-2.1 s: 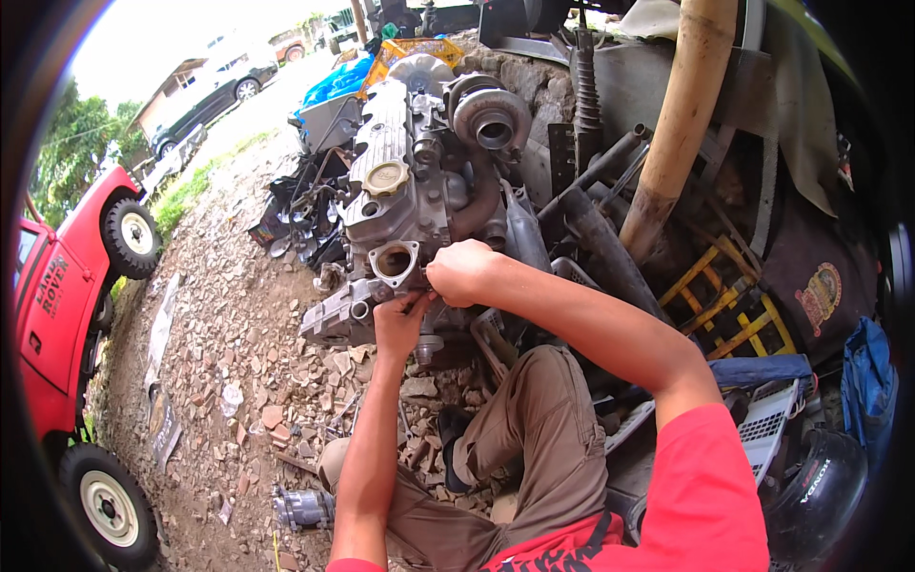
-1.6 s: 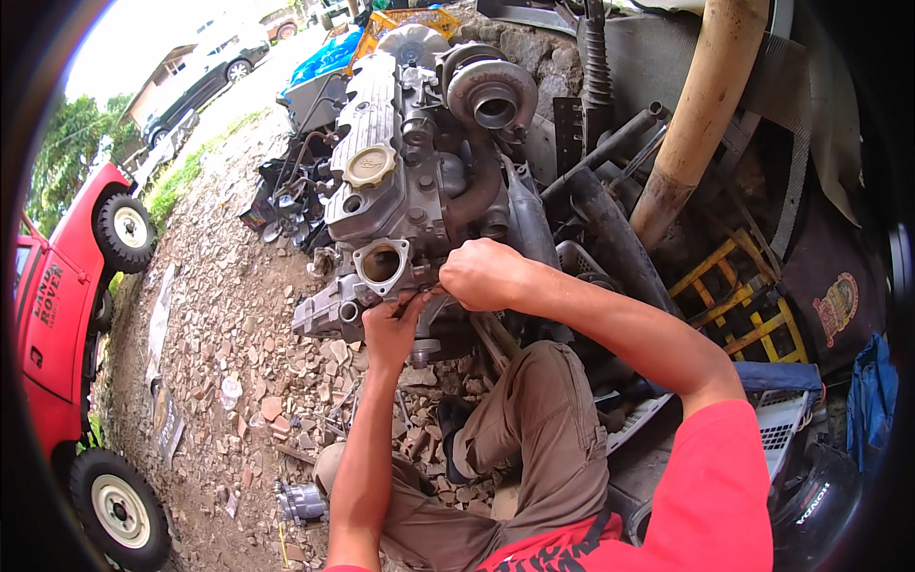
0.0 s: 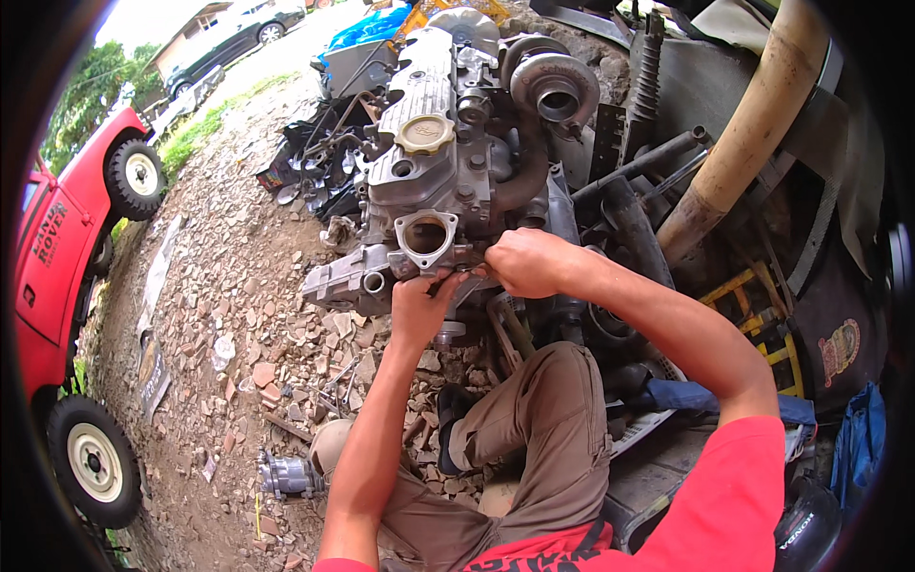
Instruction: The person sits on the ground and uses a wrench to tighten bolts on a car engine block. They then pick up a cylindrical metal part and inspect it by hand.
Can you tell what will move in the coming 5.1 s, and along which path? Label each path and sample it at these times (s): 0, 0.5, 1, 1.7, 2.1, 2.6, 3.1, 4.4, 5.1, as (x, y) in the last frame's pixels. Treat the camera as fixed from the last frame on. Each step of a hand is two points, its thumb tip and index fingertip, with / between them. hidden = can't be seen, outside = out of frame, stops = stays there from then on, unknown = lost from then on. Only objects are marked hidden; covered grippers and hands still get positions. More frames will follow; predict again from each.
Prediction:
right hand: (495, 276)/(512, 272) (484, 279)/(501, 277) (503, 281)/(501, 276) (488, 277)/(505, 277) (487, 279)/(506, 276) (514, 279)/(514, 275) (500, 266)/(502, 263) (502, 286)/(520, 285) (498, 271)/(518, 268)

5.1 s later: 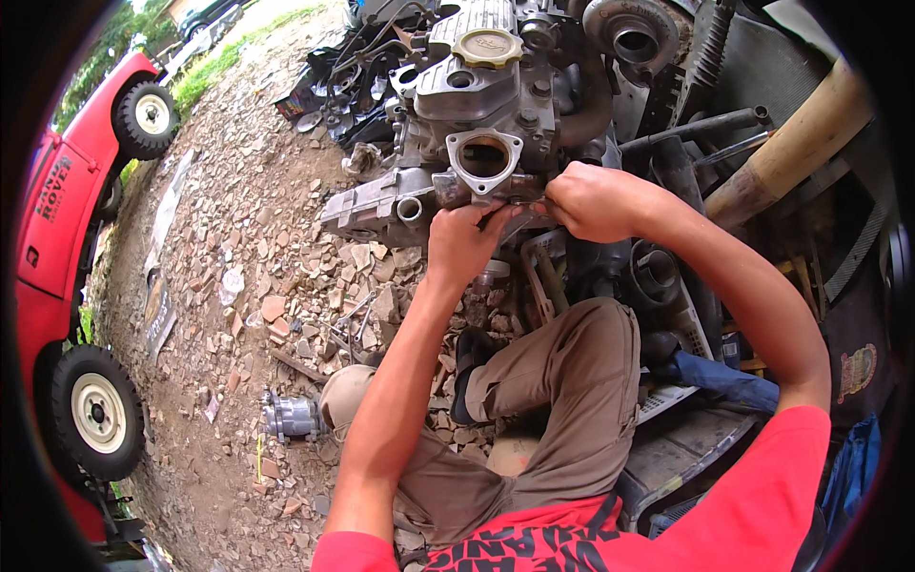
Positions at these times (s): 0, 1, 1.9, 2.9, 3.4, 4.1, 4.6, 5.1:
right hand: (548, 212)/(568, 212) (566, 217)/(571, 219) (538, 219)/(550, 222) (564, 220)/(566, 217) (553, 209)/(556, 206) (558, 222)/(566, 222) (559, 221)/(565, 217) (573, 211)/(575, 213)

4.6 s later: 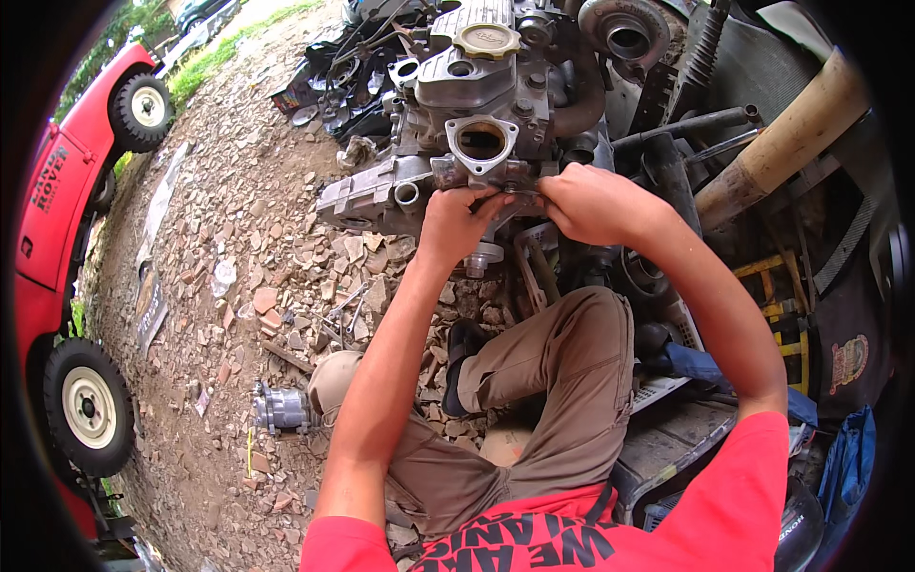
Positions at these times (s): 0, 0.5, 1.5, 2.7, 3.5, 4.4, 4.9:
silver combination wrench: (529, 192) (530, 187) (531, 196) (526, 188) (529, 192) (526, 211) (524, 235)
left hand: (504, 200)/(502, 191) (516, 198)/(506, 191) (509, 199)/(504, 193) (509, 197)/(502, 190) (508, 198)/(504, 190) (502, 217)/(503, 206) (497, 233)/(493, 215)
right hand: (555, 207)/(561, 204) (569, 198)/(571, 200) (551, 213)/(559, 211) (542, 206)/(548, 205) (549, 200)/(564, 202) (550, 260)/(567, 243) (547, 255)/(548, 250)

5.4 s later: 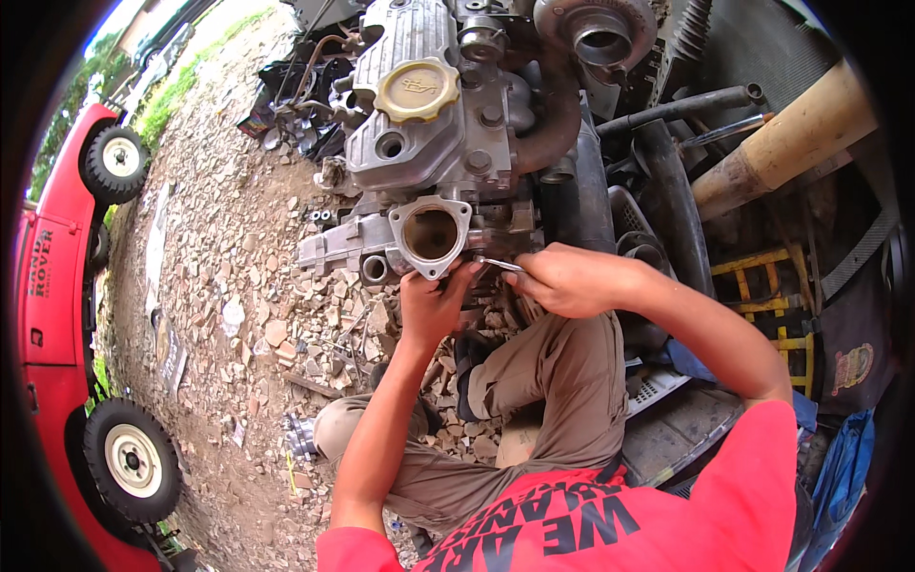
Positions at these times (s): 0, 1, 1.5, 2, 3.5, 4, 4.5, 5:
left hand: (469, 265)/(468, 261) (483, 269)/(479, 251) (477, 264)/(472, 256) (474, 265)/(470, 256) (485, 272)/(477, 254) (452, 284)/(447, 273) (458, 275)/(455, 267) (472, 254)/(463, 245)
right hand: (517, 296)/(526, 281) (520, 274)/(546, 275) (504, 265)/(523, 260) (518, 265)/(537, 264) (477, 277)/(504, 269) (501, 283)/(519, 296) (529, 275)/(537, 298) (549, 245)/(499, 249)

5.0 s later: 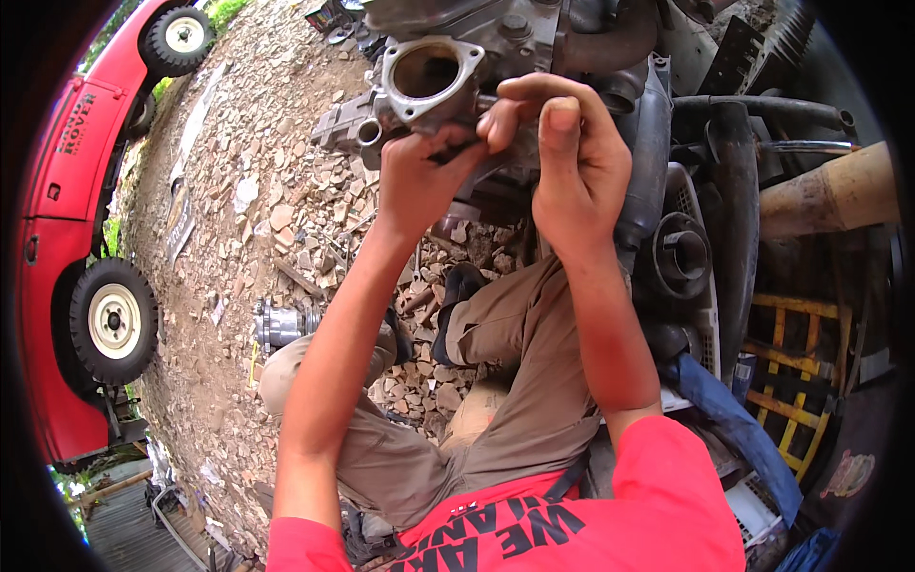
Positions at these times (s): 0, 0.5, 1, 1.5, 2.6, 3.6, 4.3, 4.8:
silver combination wrench: (493, 100) (562, 140) (554, 241) (558, 247) (528, 152) (541, 144) (529, 142) (522, 164)
left hand: (483, 150)/(475, 138) (474, 176)/(463, 135) (448, 162)/(471, 172) (449, 161)/(464, 174) (486, 137)/(468, 125) (482, 141)/(467, 130) (486, 145)/(467, 137) (498, 149)/(480, 133)
right hand: (563, 102)/(497, 106) (621, 87)/(592, 87) (621, 165)/(588, 186) (636, 177)/(591, 198) (641, 147)/(605, 169) (712, 173)/(684, 134) (719, 145)/(661, 127) (595, 167)/(583, 160)

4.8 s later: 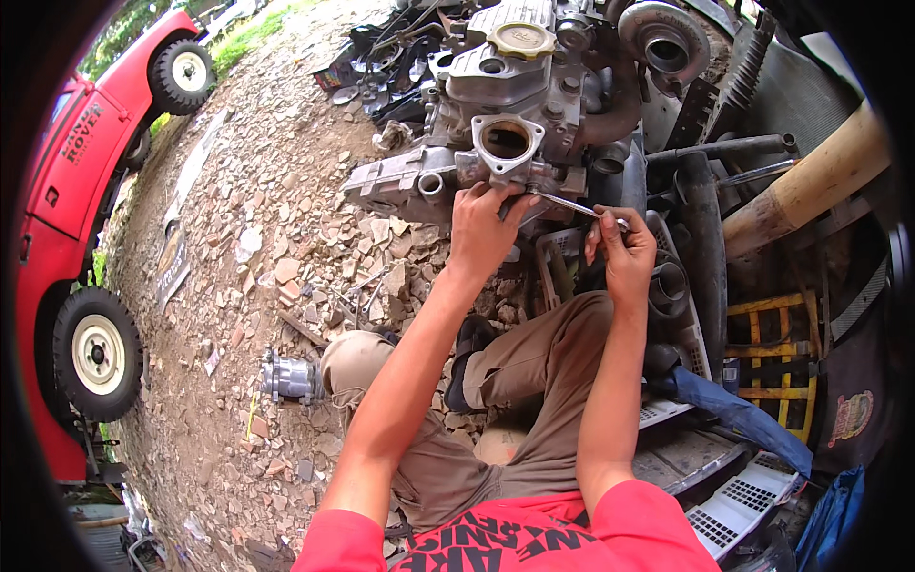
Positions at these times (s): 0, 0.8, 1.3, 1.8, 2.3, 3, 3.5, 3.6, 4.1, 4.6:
silver combination wrench: (578, 207) (394, 325) (422, 326) (422, 326) (422, 326) (422, 326) (422, 326) (422, 326) (422, 326) hidden
left hand: (532, 202)/(517, 190) (337, 316)/(320, 307) (358, 311)/(346, 303) (379, 338)/(367, 333) (387, 335)/(374, 328) (386, 319)/(371, 309) (326, 328)/(314, 313) (296, 348)/(286, 336) (222, 359)/(225, 361) (210, 388)/(202, 387)
right hand: (607, 213)/(596, 209) (420, 323)/(426, 329) (449, 325)/(460, 322) (428, 306)/(444, 284) (425, 304)/(427, 288) (439, 311)/(443, 296) (384, 292)/(391, 278) (383, 287)/(392, 275) (399, 320)/(407, 306) (228, 308)/(244, 292)

